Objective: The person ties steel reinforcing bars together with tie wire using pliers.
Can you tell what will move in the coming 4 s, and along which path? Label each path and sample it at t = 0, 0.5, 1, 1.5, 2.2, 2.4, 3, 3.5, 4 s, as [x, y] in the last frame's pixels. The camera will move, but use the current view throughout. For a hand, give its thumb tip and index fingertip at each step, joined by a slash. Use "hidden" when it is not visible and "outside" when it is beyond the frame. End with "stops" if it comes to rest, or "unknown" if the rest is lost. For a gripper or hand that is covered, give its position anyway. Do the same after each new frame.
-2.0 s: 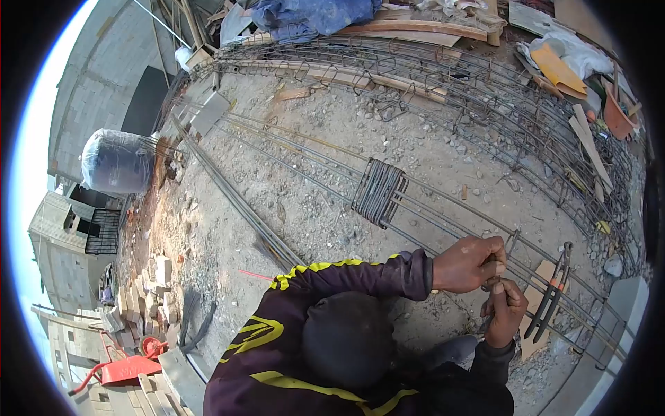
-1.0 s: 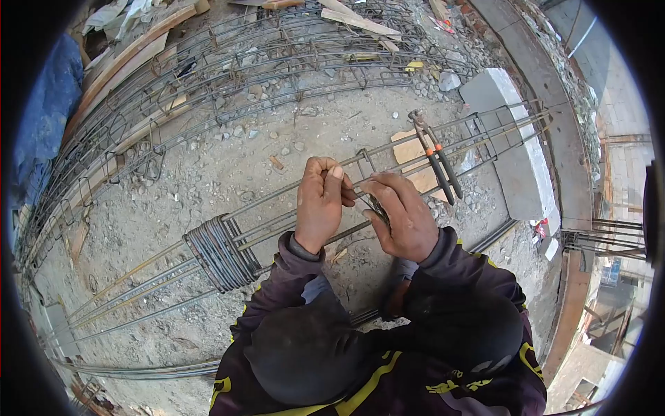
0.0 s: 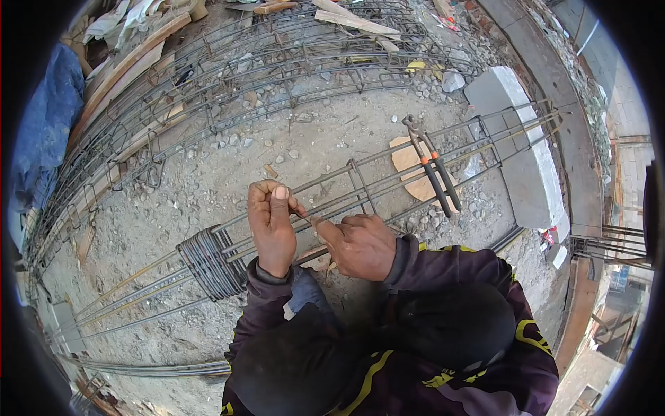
small bundle of tie wires: [314, 253] [377, 205] hidden hidden hidden hidden hidden hidden [364, 132]
single piece of tie wire: [303, 215] [317, 131] [343, 160] [349, 165] [357, 166] [354, 163] stops
left hand: [281, 187]/[284, 191] [318, 166]/[313, 149] [343, 156]/[336, 171] [354, 155]/[338, 174] [354, 157]/[344, 165] [346, 161]/[344, 163] [343, 174]/[341, 161] [348, 174]/[344, 164] [362, 167]/[345, 166]
right hand: [335, 241]/[329, 226] [385, 207]/[384, 207] [370, 193]/[375, 188] [368, 197]/[373, 187] [374, 184]/[374, 172] [372, 169]/[369, 159] [358, 159]/[366, 158] [356, 155]/[364, 154] [347, 137]/[352, 146]

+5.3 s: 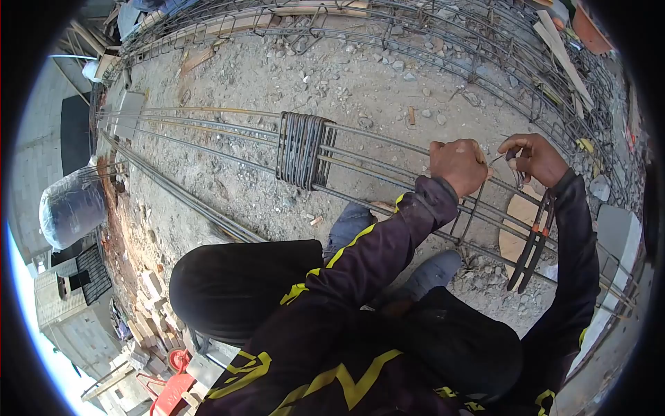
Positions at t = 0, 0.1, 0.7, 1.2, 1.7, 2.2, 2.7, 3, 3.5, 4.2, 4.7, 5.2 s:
small bundle of tie wires: [514, 161] [512, 162] [505, 190] [505, 205] hidden hidden hidden hidden hidden hidden hidden hidden
single piece of tie wire: [495, 160] [494, 159] [490, 172] [492, 178] [495, 180] [495, 181] [495, 181] [490, 179] [488, 179] [492, 167] [489, 166] [485, 165]
left hand: [489, 173]/[477, 168] [489, 173]/[477, 168] [490, 174]/[475, 167] [489, 174]/[476, 168] [488, 173]/[477, 168] [490, 173]/[478, 166] [489, 173]/[478, 168] [487, 171]/[478, 167] [486, 170]/[477, 166] [485, 172]/[480, 164] [487, 181]/[477, 135] [485, 179]/[471, 134]
right hand: [509, 166]/[502, 157] [507, 162]/[497, 150] [499, 176]/[490, 173] [496, 192]/[502, 201] [510, 209]/[511, 196] [506, 194]/[506, 193] [503, 207]/[502, 202] [497, 213]/[496, 202] [504, 209]/[479, 196] [505, 174]/[504, 169] [502, 160]/[499, 154] [496, 162]/[497, 160]

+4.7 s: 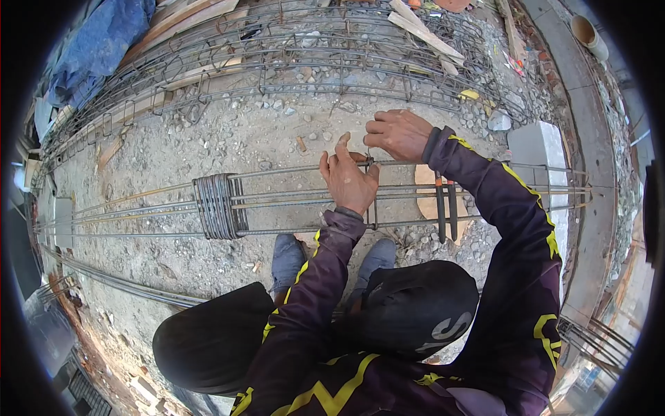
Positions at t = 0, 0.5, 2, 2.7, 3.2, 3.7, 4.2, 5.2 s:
pliers with orange and black handles: [445, 193] [445, 193] [453, 176] [405, 121] [379, 115] [381, 117] [378, 124] [377, 134]
single piece of tie wire: [369, 154] [368, 155] [368, 150] [368, 150] [365, 162] [377, 162] [381, 164] [381, 172]
left hand: [374, 167]/[349, 135] [371, 166]/[344, 136] [376, 178]/[366, 174] [373, 178]/[365, 174] [373, 181]/[361, 170] stops
right hand: [378, 144]/[373, 140] [377, 148]/[377, 146] [455, 211]/[456, 184] [437, 103]/[399, 101] [391, 82]/[358, 91] [385, 97]/[371, 98] [377, 113]/[363, 110] [377, 129]/[369, 124]

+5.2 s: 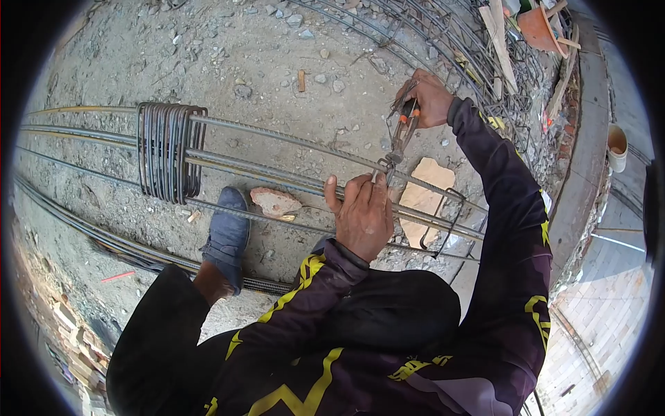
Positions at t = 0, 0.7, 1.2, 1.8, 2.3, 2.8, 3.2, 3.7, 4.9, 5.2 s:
pliers with orange and black handles: [406, 123] [419, 119] [420, 123] [449, 144] [451, 143] [441, 157] [440, 138] [437, 142] [408, 127] [411, 130]
small bundle of tie wires: [398, 102] [404, 99] [406, 98] [455, 164] [461, 167] [459, 165] [457, 162] [431, 111] [421, 144] [424, 145]
single piece of tie wire: [386, 165] [391, 166] [387, 165] [393, 168] stops
right hand: [411, 118]/[406, 108] [425, 110]/[422, 97] [429, 124]/[430, 112] [490, 142]/[477, 126] [473, 152]/[476, 137] [458, 174]/[464, 161] [466, 130]/[447, 107] [454, 145]/[459, 126] [416, 116]/[406, 111] [422, 126]/[418, 117]

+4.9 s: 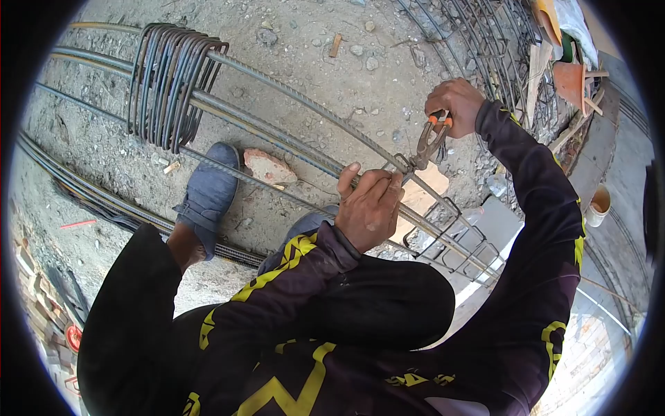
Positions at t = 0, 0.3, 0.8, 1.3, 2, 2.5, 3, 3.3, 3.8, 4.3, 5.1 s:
pliers with orange and black handles: [434, 131] [436, 135] [473, 196] [486, 203] [508, 214] [485, 203] [474, 187] [468, 178] [484, 231] [501, 219] [498, 236]
small bundle of tie wires: [442, 152] [444, 154] hidden hidden hidden hidden hidden hidden [504, 212] hidden hidden
single piece of tie wire: [409, 166] [407, 165] [417, 179] hidden hidden [438, 214] [441, 217] [443, 220] [446, 224] hidden hidden
left hand: [395, 196]/[398, 176] [394, 195]/[398, 174] [398, 211]/[400, 184] [481, 233]/[503, 156] [485, 242]/[503, 202] [523, 224]/[512, 209] [514, 204]/[505, 178] [498, 173]/[502, 158] [522, 240]/[532, 164] [487, 257]/[511, 200] [484, 273]/[505, 192]
right hand: [445, 123]/[437, 116] [448, 135]/[447, 125] [480, 220]/[487, 218] [498, 206]/[503, 202] [522, 238]/[529, 225] [534, 189]/[550, 182] [526, 207]/[536, 191] [505, 216]/[517, 206] [494, 268]/[514, 244] [509, 255]/[515, 216] [505, 258]/[518, 232]

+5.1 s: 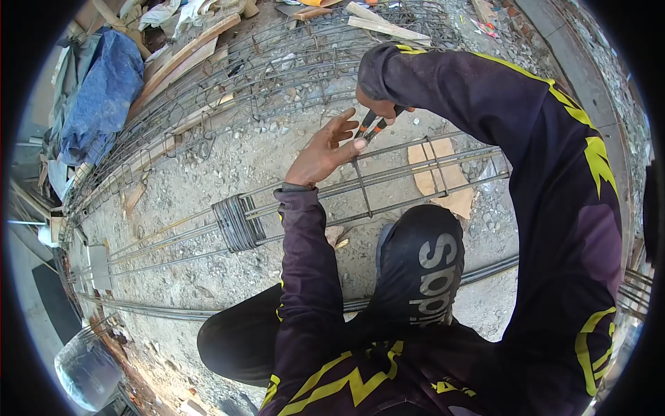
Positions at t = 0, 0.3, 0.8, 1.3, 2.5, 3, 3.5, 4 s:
pliers with orange and black handles: [371, 126] [375, 131] [375, 131] [362, 123] [286, 139] [302, 134] [389, 188] [345, 203]
small bundle of tie wires: hidden [354, 151] [340, 122] [341, 114] [252, 181] [221, 208] [245, 202] [287, 216]
left hand: [365, 148]/[348, 114] [375, 164]/[357, 136] [347, 127]/[344, 128] [348, 122]/[341, 115] [237, 153]/[251, 153] [207, 166]/[219, 165] [232, 168]/[245, 162] [278, 211]/[290, 196]
right hand: [398, 121]/[393, 103] [412, 137]/[414, 119] [403, 119]/[389, 107] [382, 98]/[381, 93] [291, 146]/[287, 130] [284, 165]/[299, 147] [366, 204]/[398, 190] [278, 225]/[276, 218]

